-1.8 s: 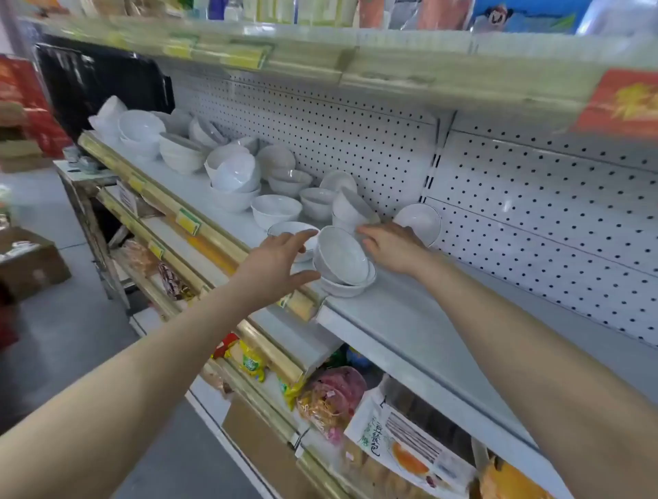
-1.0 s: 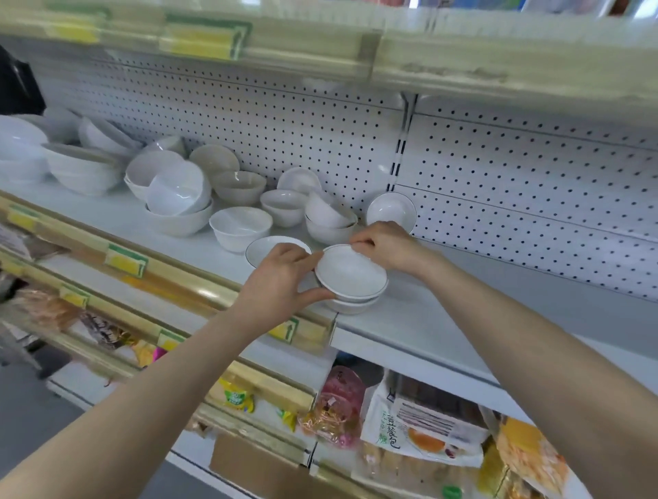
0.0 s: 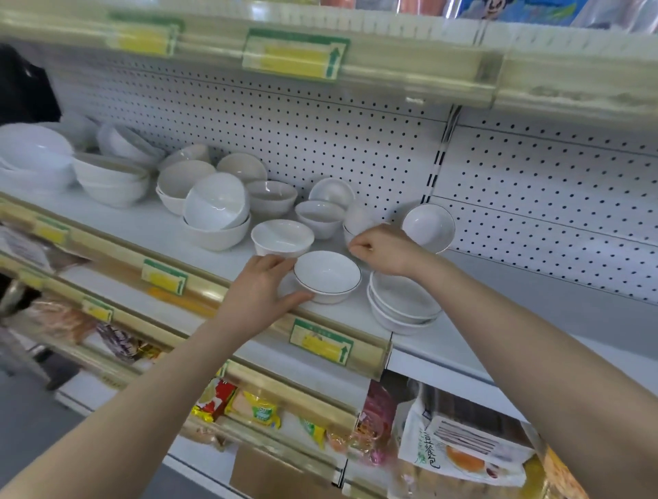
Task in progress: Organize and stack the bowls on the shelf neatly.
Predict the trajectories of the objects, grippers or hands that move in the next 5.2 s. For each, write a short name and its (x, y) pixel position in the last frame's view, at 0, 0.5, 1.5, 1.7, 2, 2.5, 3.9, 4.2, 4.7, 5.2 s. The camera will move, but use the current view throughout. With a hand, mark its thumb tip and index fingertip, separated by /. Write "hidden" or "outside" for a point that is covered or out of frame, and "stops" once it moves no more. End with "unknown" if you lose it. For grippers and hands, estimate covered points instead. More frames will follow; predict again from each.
small white bowl: (361, 219) (361, 219) (368, 226) (369, 226) stops
small white bowl with thin rim line: (429, 227) (429, 227) (429, 227) (429, 227) (429, 227) (429, 227) (428, 229) (428, 244) (432, 254) (433, 255)
left hand: (310, 294)/(297, 263) (301, 269)/(296, 254) (355, 196)/(344, 209) (352, 201)/(349, 210) (349, 214)/(346, 218) (345, 214)/(348, 214) (401, 215)/(394, 221) (403, 223)/(398, 231) (406, 240)/(398, 244) (382, 229)/(382, 214)
right hand: (366, 250)/(371, 257) (361, 234)/(359, 246) (396, 226)/(391, 237) (398, 232)/(395, 236) (401, 237)/(400, 237) (406, 231)/(401, 232) (457, 219)/(448, 211) (455, 237)/(441, 235) (458, 245)/(443, 246) (435, 205)/(426, 200)

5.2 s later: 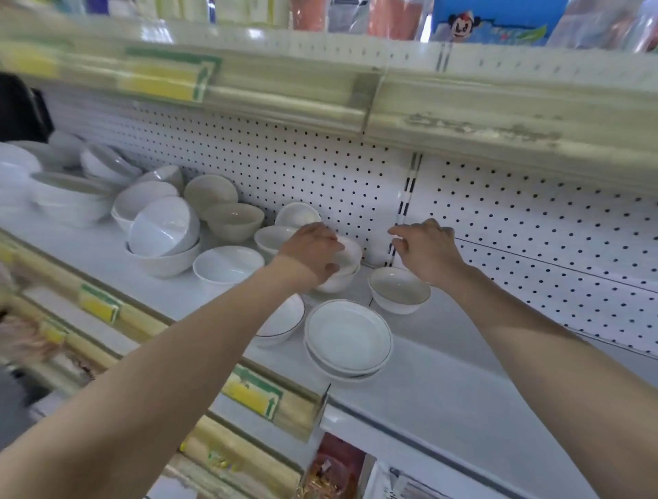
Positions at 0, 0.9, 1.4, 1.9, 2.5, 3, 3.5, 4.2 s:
cream bowl: (142, 201) (142, 201) (142, 201) (142, 201) (142, 201) (143, 199) (137, 199) (121, 188)
left hand: (338, 261)/(342, 243) (131, 224)/(131, 225) (124, 219)/(136, 227) (124, 220)/(139, 220) (106, 216)/(115, 191) (123, 225)/(127, 209) (123, 214)/(126, 207) (124, 197)/(132, 172)
right hand: (399, 236)/(392, 230) (197, 197)/(197, 202) (210, 214)/(200, 222) (209, 213)/(200, 214) (182, 180)/(184, 189) (177, 184)/(176, 184) (186, 191)/(190, 196) (197, 172)/(196, 179)

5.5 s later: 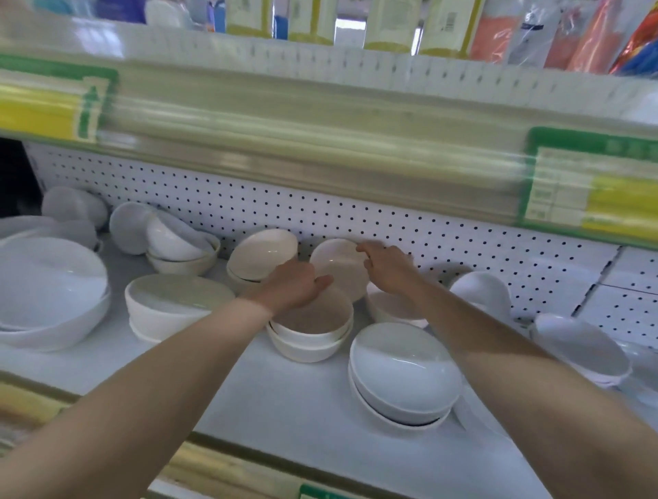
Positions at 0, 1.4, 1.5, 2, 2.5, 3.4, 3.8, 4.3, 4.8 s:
white flared bowl: (481, 293) (481, 293) (481, 293) (477, 290) (481, 289) (498, 306) (497, 324) (485, 308) (422, 307)
left hand: (330, 273)/(307, 290) (443, 289)/(426, 291) (455, 296)/(435, 298) (454, 302)/(446, 303) (459, 304)/(453, 302) (457, 298)/(462, 301) (462, 317)/(458, 323) (444, 301)/(451, 303) (382, 305)/(390, 301)
right hand: (372, 260)/(358, 249) (514, 265)/(497, 258) (520, 272)/(504, 267) (510, 285)/(499, 284) (520, 278)/(502, 282) (526, 282)/(540, 291) (531, 301)/(537, 302) (527, 282)/(534, 288) (475, 276)/(485, 283)

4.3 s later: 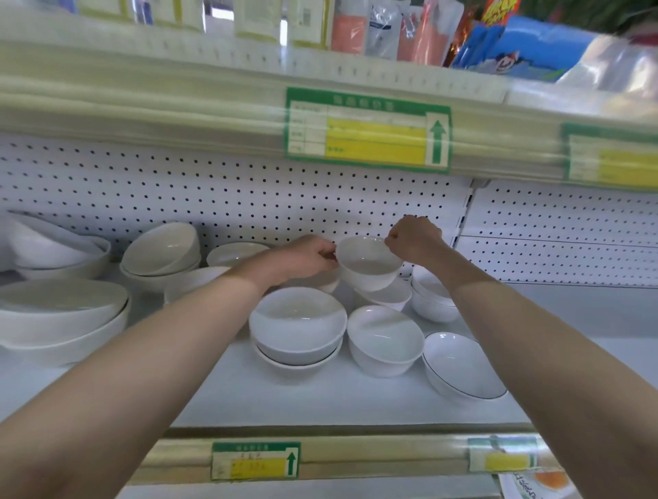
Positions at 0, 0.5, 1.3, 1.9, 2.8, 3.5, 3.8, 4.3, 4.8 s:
white flared bowl: (368, 263) (307, 264) (183, 369) (202, 363) (193, 369) stops
cream bowl: (62, 310) (62, 310) (62, 310) (62, 310) (62, 310) (86, 297) (95, 297) (83, 299) (84, 306)
left hand: (335, 263)/(343, 265) (271, 269)/(279, 265) (133, 409)/(153, 363) (165, 401)/(178, 363) (16, 314)/(12, 277) (23, 320)/(12, 332) (22, 322)/(36, 288) (18, 301)/(24, 288) (117, 245)/(100, 251)
right hand: (401, 238)/(404, 242) (353, 236)/(356, 239) (242, 310)/(250, 305) (243, 307)/(256, 294) (123, 265)/(146, 271) (116, 277)/(126, 280) (141, 284)/(152, 278) (160, 264)/(152, 272) (211, 220)/(208, 235)

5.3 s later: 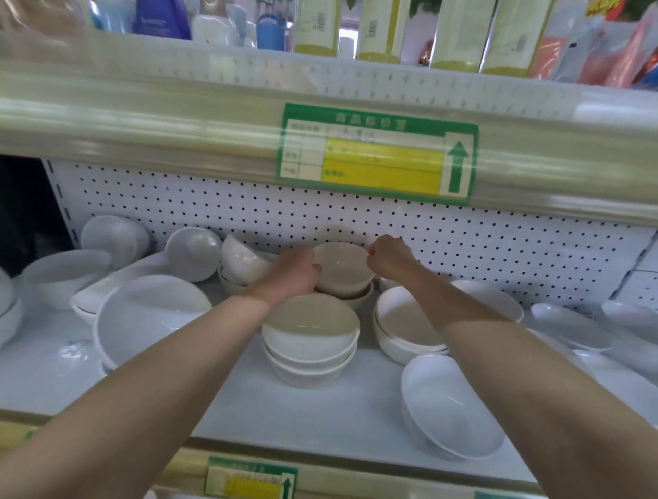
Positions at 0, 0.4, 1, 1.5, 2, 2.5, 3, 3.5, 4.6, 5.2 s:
cream bowl: (342, 269) (342, 274) (342, 275) (312, 278) stops
small off-white bowl: (245, 261) (245, 261) (245, 261) (245, 261) (245, 264) (245, 262) (254, 265) (253, 265) (228, 264) (228, 264)
left hand: (316, 264)/(308, 273) (314, 275)/(305, 283) (309, 272)/(303, 279) (240, 228)/(241, 215) (227, 237)/(229, 238) (237, 229)/(222, 249) (230, 245)/(223, 249) (225, 251)/(225, 253) (190, 231)/(198, 225) (81, 301)/(102, 285)
right hand: (385, 263)/(377, 265) (377, 261)/(369, 270) (376, 254)/(367, 263) (314, 232)/(315, 246) (291, 251)/(299, 265) (300, 248)/(297, 263) (283, 260)/(282, 267) (284, 258)/(279, 263) (266, 229)/(255, 231) (202, 283)/(211, 297)

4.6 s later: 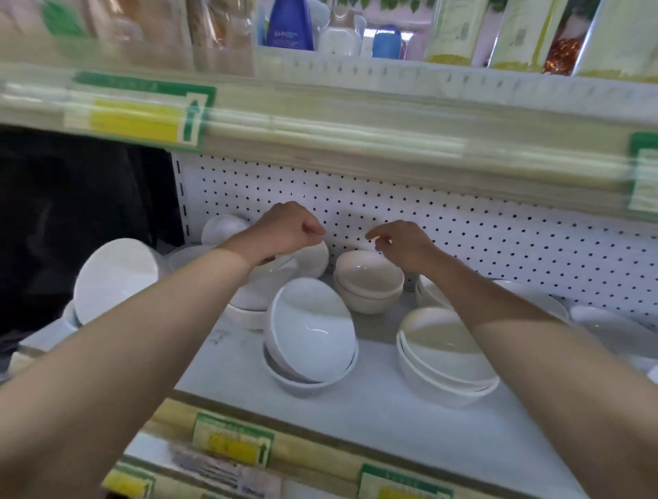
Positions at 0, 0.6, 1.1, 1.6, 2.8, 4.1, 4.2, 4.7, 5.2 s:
large white bowl: (311, 329) (311, 329) (305, 329) (304, 339) (271, 346) stops
off-white bowl: (259, 288) (259, 288) (259, 288) (259, 288) (237, 289) (207, 297) stops
deep white bowl: (117, 278) (117, 278) (117, 278) (117, 278) (117, 278) (117, 278) (117, 278) (117, 278) (134, 284)
left hand: (321, 236)/(323, 231) (253, 300)/(266, 285) (288, 404)/(285, 333) (292, 397)/(287, 327) (247, 313)/(223, 280) (245, 316)/(224, 293) (241, 324)/(221, 290) (91, 315)/(59, 269) (107, 345)/(99, 285)
right hand: (380, 238)/(365, 239) (341, 290)/(344, 303) (342, 289)/(340, 293) (356, 305)/(363, 310) (300, 264)/(300, 271) (287, 244)/(287, 243) (273, 233)/(271, 231) (140, 228)/(151, 231) (158, 242)/(165, 240)

